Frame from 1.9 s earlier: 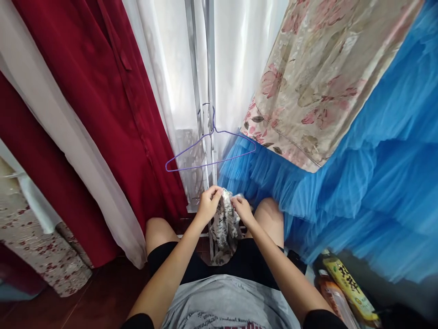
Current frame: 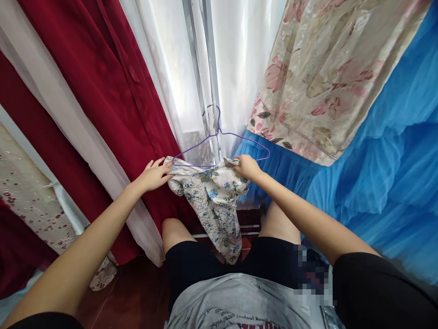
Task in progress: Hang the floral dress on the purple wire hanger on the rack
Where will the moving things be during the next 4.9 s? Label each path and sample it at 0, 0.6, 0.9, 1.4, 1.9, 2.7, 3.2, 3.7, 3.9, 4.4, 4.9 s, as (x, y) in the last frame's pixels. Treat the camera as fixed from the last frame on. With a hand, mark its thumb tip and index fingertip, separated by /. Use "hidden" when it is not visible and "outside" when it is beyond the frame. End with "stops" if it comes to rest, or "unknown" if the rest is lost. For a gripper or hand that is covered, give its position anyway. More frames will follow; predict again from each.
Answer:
white dress with blue flowers: (214, 199) (220, 204) (223, 197) (233, 185) (230, 191) hidden hidden (212, 200) (213, 195) (215, 194) (214, 191)
purple wire hanger: (220, 146) (220, 146) (220, 146) (220, 146) (220, 146) hidden hidden (211, 152) (204, 148) stops
left hand: (173, 176)/(174, 177) (195, 156)/(199, 156) (194, 156)/(195, 151) (185, 156)/(186, 156) (180, 166)/(182, 167) unknown
right hand: (229, 164)/(233, 168) (243, 164)/(244, 151) (254, 153)/(257, 144) unknown

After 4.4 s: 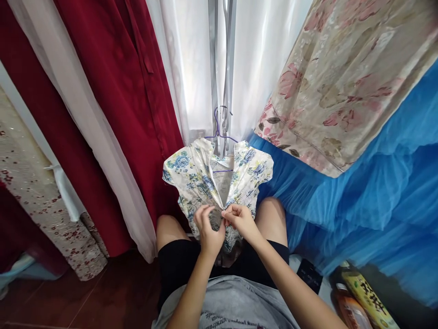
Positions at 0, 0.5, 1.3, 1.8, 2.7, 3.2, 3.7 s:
white dress with blue flowers: (218, 194) (217, 191) (217, 192) (226, 197) (250, 203) (217, 193) (219, 195)
left hand: (219, 217)/(213, 209) (227, 217)/(228, 220) (205, 140)/(207, 143) (180, 182)/(182, 183) (229, 220)/(225, 224) (177, 184)/(173, 183) (182, 143)/(186, 138)
right hand: (221, 212)/(226, 218) (220, 158)/(225, 166) (219, 162)/(224, 166) (231, 189)/(234, 194) (274, 159)/(278, 160) (239, 149)/(240, 145) (242, 148)/(242, 148)

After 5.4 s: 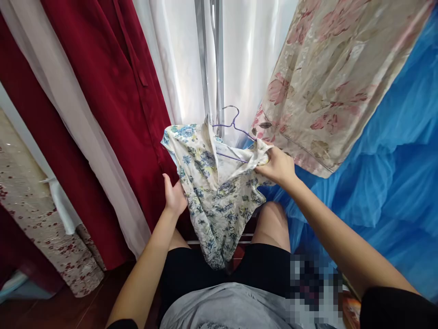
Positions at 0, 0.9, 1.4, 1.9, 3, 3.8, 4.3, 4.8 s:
white dress with blue flowers: (216, 192) (220, 199) (232, 198) (225, 191) (225, 197) (242, 200) (235, 230) (228, 219)
purple wire hanger: (231, 139) (227, 153) stops
left hand: (171, 172)/(191, 172) (203, 222)/(202, 215) (229, 220)/(229, 220) (228, 226)/(233, 222) (202, 146)/(202, 147) (219, 186)/(220, 188) (237, 211)/(239, 210) (192, 216)/(187, 220)
right hand: (251, 164)/(257, 145) (223, 212)/(225, 219) (230, 215)/(235, 224) (228, 154)/(230, 161) (227, 172)/(232, 177) (253, 206)/(256, 208) (241, 193)/(238, 196) (244, 182)/(244, 183)

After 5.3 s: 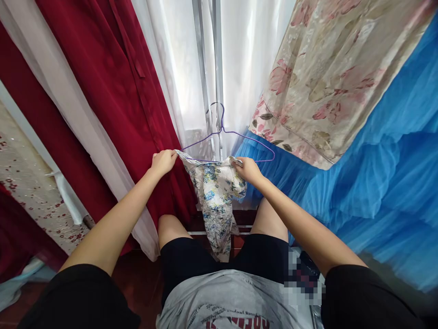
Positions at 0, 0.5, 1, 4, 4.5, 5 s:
white dress with blue flowers: (218, 194) (214, 198) (209, 197) hidden hidden hidden
left hand: (177, 154)/(178, 160) (179, 154)/(180, 158) (191, 144)/(194, 147) unknown
right hand: (233, 163)/(234, 168) (232, 165)/(234, 171) (229, 170)/(231, 176) (291, 260)/(259, 232) (287, 240)/(270, 233) (236, 210)/(234, 210)

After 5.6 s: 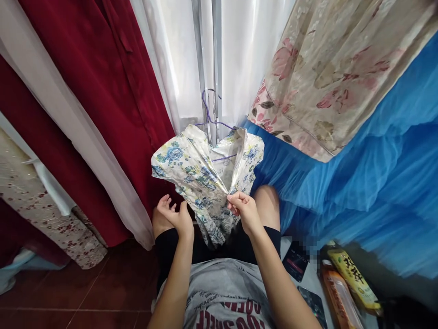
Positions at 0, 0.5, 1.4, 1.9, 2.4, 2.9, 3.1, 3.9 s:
white dress with blue flowers: (211, 183) (215, 180) (212, 180) (208, 178) (220, 194) (224, 214) (247, 205) (239, 181)
left hand: (189, 199)/(175, 192) (221, 205)/(221, 201) (201, 160)/(201, 148) (173, 126)/(175, 129) (183, 177)/(183, 179) (228, 187)/(228, 187) (232, 213)/(229, 218) (209, 187)/(207, 192)
right hand: (226, 195)/(230, 202) (219, 195)/(222, 202) (209, 146)/(213, 152) (213, 162)/(218, 166) (233, 186)/(236, 193) (230, 187)/(230, 192) (260, 166)/(259, 169) (249, 127)/(253, 131)

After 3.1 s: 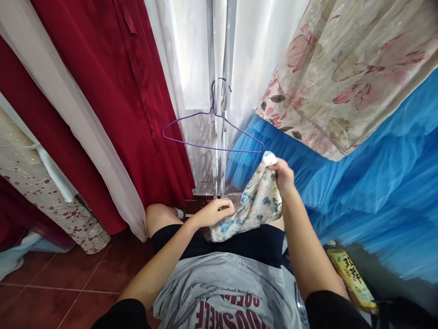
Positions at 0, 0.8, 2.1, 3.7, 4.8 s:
white dress with blue flowers: (252, 201) (244, 177) (215, 171) (202, 173) (225, 183)
purple wire hanger: (214, 129) (214, 129) (214, 129) (234, 129) (228, 128)
left hand: (236, 209)/(232, 214) (214, 181)/(212, 186) (178, 118)/(177, 116) unknown
right hand: (268, 163)/(266, 165) (258, 122)/(261, 126) (244, 133)/(246, 135) (254, 161)/(261, 139) (252, 173)/(259, 154)

